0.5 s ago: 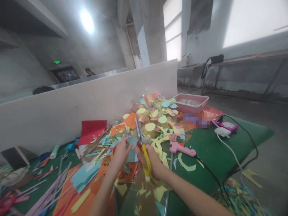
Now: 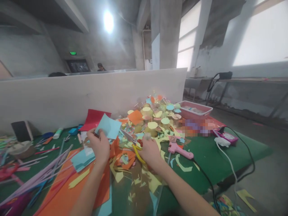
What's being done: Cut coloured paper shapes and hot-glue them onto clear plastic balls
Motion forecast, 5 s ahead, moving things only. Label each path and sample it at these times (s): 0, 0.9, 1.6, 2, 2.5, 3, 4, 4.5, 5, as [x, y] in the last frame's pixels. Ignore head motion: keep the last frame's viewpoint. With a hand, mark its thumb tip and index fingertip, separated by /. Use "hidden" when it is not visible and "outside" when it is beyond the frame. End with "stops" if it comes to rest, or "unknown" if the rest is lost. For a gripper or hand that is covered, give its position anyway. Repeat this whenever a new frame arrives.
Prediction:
scissors with red and yellow handles: [135, 144] [138, 159] [138, 159] [138, 159] [138, 159] [138, 159] [138, 159] [138, 157] [136, 146]
light blue paper piece: [108, 127] [128, 136] [127, 133] [130, 136] [131, 137] [132, 134] [126, 136] [125, 137] [112, 135]
left hand: [102, 130]/[99, 130] [123, 135]/[121, 136] [125, 138]/[121, 140] [127, 137]/[125, 137] [126, 135]/[124, 137] [133, 134]/[131, 134] [127, 138]/[126, 138] [126, 139]/[124, 142] [114, 136]/[113, 141]
right hand: [135, 147]/[142, 146] [136, 146]/[137, 137] [136, 143]/[135, 144] [139, 138]/[138, 140] [137, 137]/[138, 134] [138, 136]/[138, 137] [140, 152]/[141, 152] [142, 157]/[143, 152] [133, 150]/[138, 147]

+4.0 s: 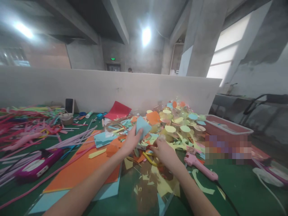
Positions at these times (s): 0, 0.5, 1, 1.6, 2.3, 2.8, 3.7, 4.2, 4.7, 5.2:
scissors with red and yellow handles: [148, 153] [150, 151] [151, 139] [151, 137] [149, 140] [150, 138] stops
light blue paper piece: [143, 127] [142, 127] [132, 122] [130, 122] [135, 123] [135, 122] [136, 122] [136, 122] [138, 122] [140, 124]
left hand: [144, 128]/[143, 129] [143, 129]/[140, 132] [133, 123]/[132, 127] [132, 123]/[130, 126] [137, 124]/[135, 127] [136, 124]/[134, 127] [136, 124]/[134, 127] [137, 124]/[135, 127] [140, 125]/[137, 129] [142, 127]/[139, 130]
right hand: [152, 147]/[153, 148] [154, 153]/[155, 149] [147, 142]/[151, 142] [145, 144]/[150, 145] [143, 146]/[151, 152] [143, 144]/[151, 151] [143, 144]/[150, 150] [144, 145]/[153, 149] [145, 143]/[153, 148] [145, 142]/[152, 148]

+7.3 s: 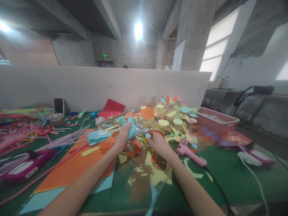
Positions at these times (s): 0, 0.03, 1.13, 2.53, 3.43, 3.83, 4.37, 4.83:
scissors with red and yellow handles: [145, 136] [145, 135] [147, 146] stops
light blue paper piece: [131, 128] [132, 128] [142, 133] [141, 132] [136, 129] [139, 130] [143, 130] [142, 131]
left hand: [131, 122]/[137, 134] [132, 122]/[138, 134] [135, 127]/[139, 124] [136, 127]/[135, 125] [135, 124]/[132, 122] [139, 127]/[140, 127] [143, 131]/[144, 128] [144, 132]/[143, 125]
right hand: [148, 139]/[149, 137] [148, 139]/[148, 138] [145, 131]/[146, 135] [146, 130]/[144, 130] [145, 132]/[141, 132] [145, 132]/[141, 131] [144, 132]/[144, 125] [145, 129]/[144, 131]

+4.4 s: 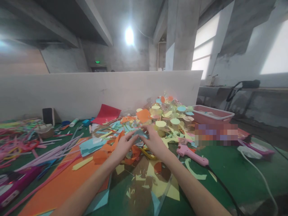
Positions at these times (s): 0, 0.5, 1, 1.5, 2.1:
left hand: [140, 135]/[140, 132] [140, 136]/[139, 129] [140, 136]/[140, 139] [142, 138]/[139, 144] [141, 138]/[138, 145]
right hand: [141, 136]/[140, 129] [142, 133]/[141, 135] [143, 131]/[144, 135] [144, 131]/[145, 135] [147, 126]/[152, 122]

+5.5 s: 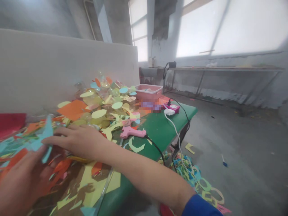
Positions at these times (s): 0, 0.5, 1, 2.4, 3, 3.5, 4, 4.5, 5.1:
light blue paper piece: [44, 138] [43, 149] [46, 141] [59, 146] [60, 148] [61, 149] [36, 148] [44, 147] [41, 152]
right hand: [61, 142]/[45, 142] [53, 152]/[44, 149] [58, 143]/[53, 145] [52, 139]/[57, 145] [54, 140]/[60, 145] [55, 139]/[61, 145] [35, 155]/[53, 163] [51, 138]/[56, 156] [44, 145]/[59, 156]

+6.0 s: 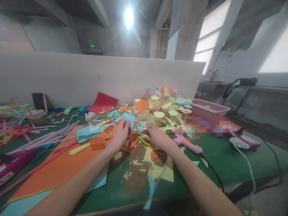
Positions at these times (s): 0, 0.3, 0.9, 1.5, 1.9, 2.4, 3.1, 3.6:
scissors with red and yellow handles: [142, 136] [142, 137] [141, 123] [138, 125] [137, 127] stops
light blue paper piece: [130, 120] [128, 118] [119, 109] [118, 112] [123, 111] [123, 111] [124, 111] [125, 113]
left hand: [131, 121]/[128, 127] [130, 120]/[126, 123] [123, 114]/[121, 116] [124, 116]/[121, 118] [127, 117]/[124, 120] [127, 116]/[124, 119] [127, 117]/[124, 120] [130, 118]/[127, 122]
right hand: [144, 138]/[146, 131] [146, 137]/[147, 130] [137, 131]/[143, 125] [134, 132]/[141, 132] [133, 134]/[140, 135] stops

